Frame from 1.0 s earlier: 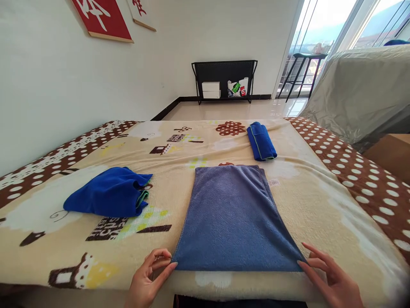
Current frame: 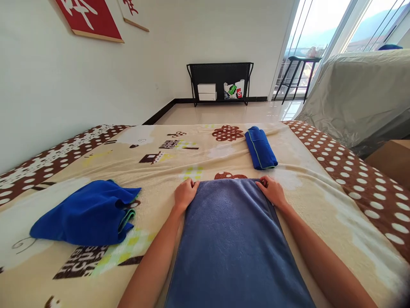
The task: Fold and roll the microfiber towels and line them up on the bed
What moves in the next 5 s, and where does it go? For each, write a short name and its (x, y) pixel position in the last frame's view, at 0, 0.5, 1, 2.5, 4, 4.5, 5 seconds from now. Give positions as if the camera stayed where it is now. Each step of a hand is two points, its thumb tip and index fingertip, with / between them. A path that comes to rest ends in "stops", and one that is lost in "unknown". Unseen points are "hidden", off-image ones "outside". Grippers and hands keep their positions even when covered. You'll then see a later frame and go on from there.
right hand: (257, 181)/(260, 180) (265, 179)/(266, 181) (265, 183)/(268, 184) (262, 176)/(266, 178) (314, 301)/(318, 306) outside/(321, 303) (303, 252)/(301, 253)

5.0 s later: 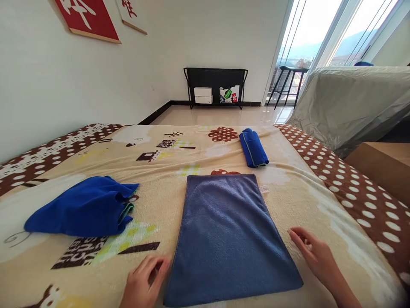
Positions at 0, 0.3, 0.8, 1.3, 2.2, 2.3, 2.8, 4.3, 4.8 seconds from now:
left hand: (173, 254)/(171, 259) (189, 228)/(184, 235) (190, 214)/(185, 215) (208, 189)/(203, 179) (207, 187)/(199, 177) (207, 187)/(199, 178) (218, 184)/(217, 175) (210, 211)/(212, 195) (224, 252)/(232, 230)
right hand: (289, 236)/(288, 239) (262, 210)/(267, 217) (265, 198)/(266, 199) (243, 188)/(244, 177) (245, 186)/(244, 176) (244, 186)/(244, 176) (226, 188)/(227, 177) (247, 245)/(236, 223) (256, 298)/(241, 270)

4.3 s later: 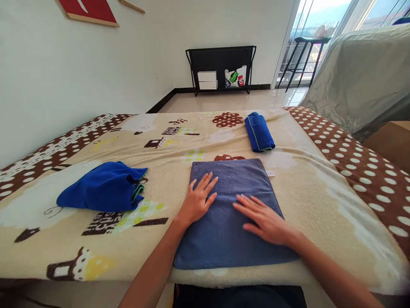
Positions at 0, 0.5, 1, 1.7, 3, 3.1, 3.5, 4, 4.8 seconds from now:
left hand: (212, 192)/(214, 177) (225, 228)/(233, 209) (191, 271)/(198, 247) (174, 257)/(182, 253) (225, 271)/(235, 265) (233, 268)/(244, 257) (238, 273)/(241, 254) (186, 266)/(200, 252) (170, 253)/(177, 250)
right hand: (247, 222)/(237, 202) (253, 266)/(239, 243) (273, 274)/(265, 246) (297, 254)/(292, 249) (274, 247)/(274, 241) (276, 248)/(273, 241) (228, 288)/(223, 252) (285, 270)/(275, 248) (294, 246)/(289, 241)

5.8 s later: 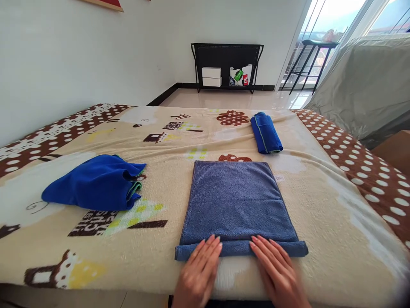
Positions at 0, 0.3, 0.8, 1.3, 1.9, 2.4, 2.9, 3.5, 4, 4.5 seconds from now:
gray-blue microfiber towel: (236, 212) (236, 209) (236, 210) (237, 221) stops
left hand: (210, 261)/(222, 247) (181, 264)/(192, 244) (172, 253)/(183, 246) (177, 261)/(184, 252) (192, 262)/(201, 245) (204, 260)/(210, 241) (213, 259)/(222, 243) (227, 254)/(234, 241) (232, 257)/(236, 245) (220, 249)/(221, 228)
right hand: (266, 264)/(252, 246) (297, 266)/(290, 243) (304, 255)/(294, 241) (301, 254)/(297, 245) (288, 258)/(283, 239) (281, 259)/(280, 237) (274, 253)/(275, 229) (264, 245)/(266, 224) (250, 237)/(252, 216) (262, 234)/(264, 212)

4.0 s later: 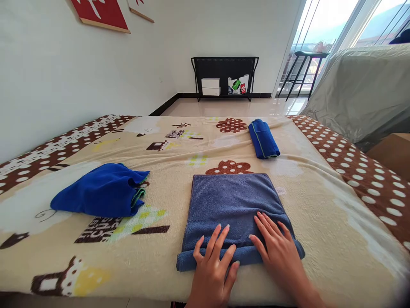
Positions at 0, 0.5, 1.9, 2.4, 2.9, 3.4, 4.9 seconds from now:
left hand: (233, 260)/(237, 248) (221, 253)/(222, 233) (180, 270)/(190, 260) (232, 256)/(240, 240) (217, 250)/(225, 231) (190, 230)/(196, 219) (196, 175)/(196, 176)
right hand: (250, 241)/(252, 220) (262, 237)/(264, 216) (302, 264)/(292, 255) (251, 256)/(242, 239) (257, 250)/(251, 230) (288, 218)/(280, 210) (267, 174)/(268, 174)

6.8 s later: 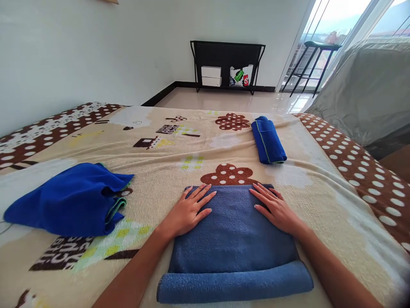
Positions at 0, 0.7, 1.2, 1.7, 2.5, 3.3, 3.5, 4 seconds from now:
left hand: (211, 215)/(219, 196) outside/(190, 288) (168, 302)/(181, 277) (158, 298)/(183, 287) (174, 288)/(192, 270) (232, 275)/(235, 245) (204, 264)/(205, 236) (212, 219)/(212, 201)
right hand: (255, 210)/(248, 193) (297, 300)/(287, 272) (300, 289)/(294, 276) (306, 285)/(298, 272) (303, 281)/(292, 262) (243, 268)/(234, 242) (265, 257)/(263, 230) (246, 223)/(246, 203)

